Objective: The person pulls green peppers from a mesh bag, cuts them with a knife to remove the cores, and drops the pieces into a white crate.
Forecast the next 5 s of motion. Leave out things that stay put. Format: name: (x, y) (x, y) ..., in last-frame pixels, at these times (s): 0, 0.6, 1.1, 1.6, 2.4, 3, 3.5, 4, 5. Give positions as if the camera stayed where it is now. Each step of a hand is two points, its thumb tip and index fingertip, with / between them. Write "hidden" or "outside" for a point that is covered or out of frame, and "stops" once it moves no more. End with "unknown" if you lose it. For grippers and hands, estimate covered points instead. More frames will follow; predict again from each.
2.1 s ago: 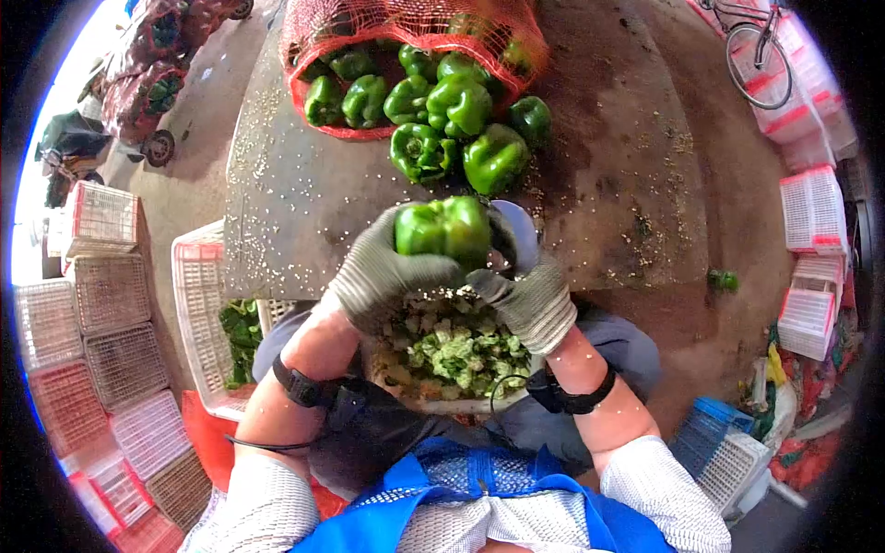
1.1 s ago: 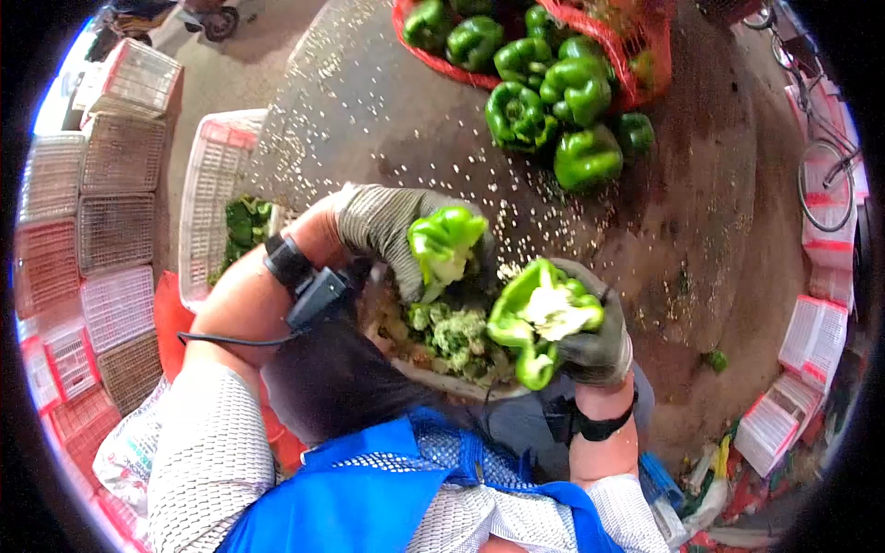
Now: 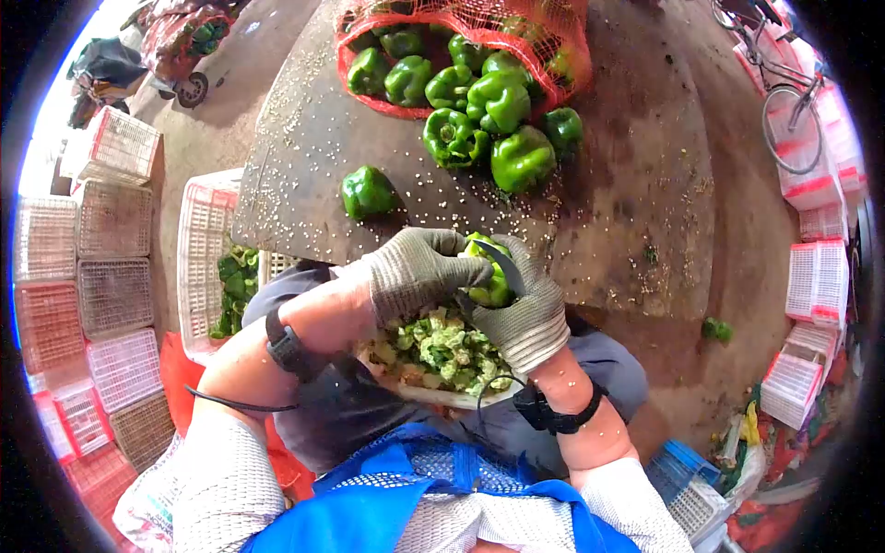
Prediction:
curved knife: (506, 268) (475, 290) (514, 232) (467, 252) (568, 245) (560, 232) (560, 216) (548, 204) (561, 219)
green bell pepper: (487, 271) (462, 287) (462, 278) (427, 301) hidden hidden hidden hidden hidden
green pepper half: (368, 194) (368, 194) (368, 194) (368, 194) (384, 191) (505, 242) (518, 252) (517, 257) (490, 249)
left hand: (492, 271)/(485, 270) (463, 291)/(459, 305) (393, 368)/(434, 361) (438, 353)/(424, 275) (390, 211)/(408, 195) (493, 276)/(516, 218) (480, 284)/(506, 235) (470, 275)/(495, 269) (482, 296)/(482, 245)
right hand: (467, 299)/(493, 239) (447, 319)/(459, 250) (448, 293)/(475, 236) (421, 332)/(425, 271) (517, 278)/(509, 252) (501, 266)/(537, 196) (546, 259)/(521, 227) (556, 233)/(490, 226) (526, 251)/(501, 229)

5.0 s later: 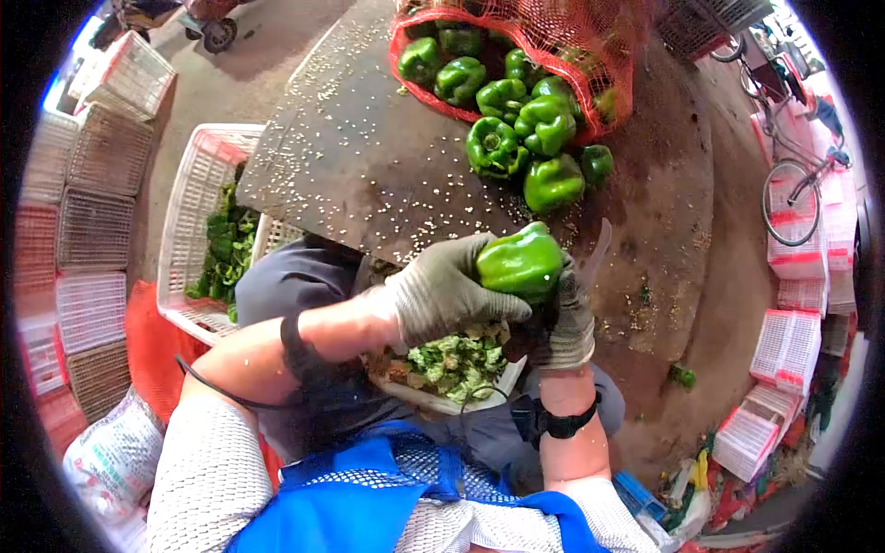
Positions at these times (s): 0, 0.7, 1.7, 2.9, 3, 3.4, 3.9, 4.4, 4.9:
curved knife: (599, 250) (634, 289) (645, 267) (550, 256) (526, 254) (480, 236) (570, 253) (566, 275) (541, 268)
wrinkled green bell pepper: (495, 148) (495, 148) (542, 263) (491, 198) (487, 176) (458, 126) (503, 245) (495, 283) (489, 293)
left hand: (527, 308)/(527, 260) (338, 237)/(330, 151) (584, 313)/(566, 210) (565, 254)/(533, 144) (588, 215)/(516, 114) (439, 67)/(492, 83) (532, 219)/(541, 228) (544, 263)/(537, 245) (511, 287)/(525, 270)
right hand: (568, 273)/(537, 247) (589, 300)/(609, 264) (611, 274)/(619, 232) (528, 262)/(544, 234) (513, 252)/(525, 227) (475, 260)/(478, 230) (507, 275)/(560, 215) (516, 311)/(541, 247) (497, 285)/(505, 243)

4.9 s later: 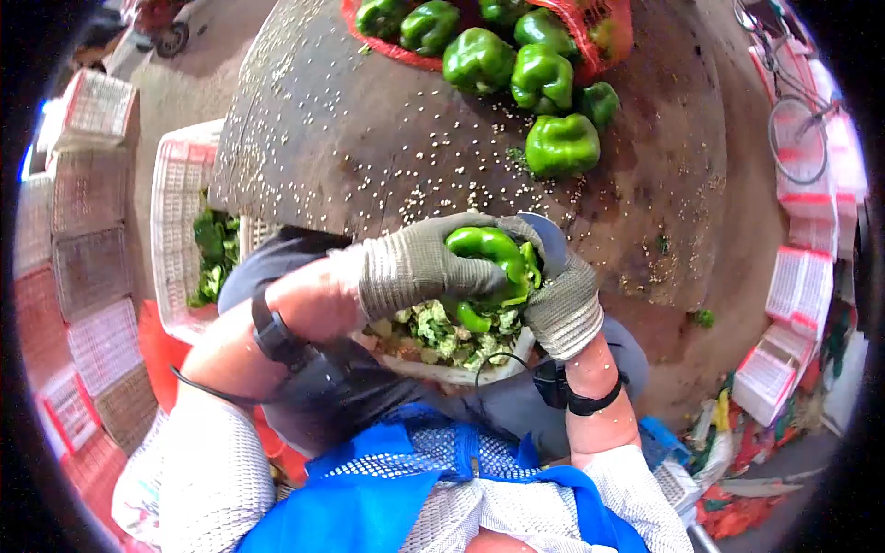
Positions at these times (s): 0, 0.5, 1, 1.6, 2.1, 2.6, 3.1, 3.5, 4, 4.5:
curved knife: (549, 242) (547, 336) (546, 334) (72, 174) (397, 72) (584, 157) (615, 177) (625, 194) (601, 202) (627, 188)
wrinkled green bell pepper: (492, 270) (444, 375) (366, 338) (331, 234) (303, 110) (516, 157) (551, 205) (556, 224) (529, 236) (542, 234)
torn green pepper piece: hidden (474, 422) (468, 368) (97, 266) hidden hidden hidden hidden hidden hidden
left hand: (515, 278)/(531, 248) (384, 425)/(476, 361) (350, 363)/(367, 339) (382, 242)/(389, 209) (285, 95)/(326, 84) (494, 120)/(482, 50) (535, 127)/(534, 146) (537, 131)/(540, 155) (522, 250)/(506, 246) (415, 74)/(434, 152)
right hand: (499, 267)/(504, 215) (494, 373)/(478, 335) (484, 343)/(472, 307) (80, 233)/(97, 196) (275, 171)/(403, 68) (479, 215)/(517, 151) (557, 208)/(560, 193) (573, 226)/(615, 156) (554, 256)/(570, 164) (562, 234)/(555, 186)

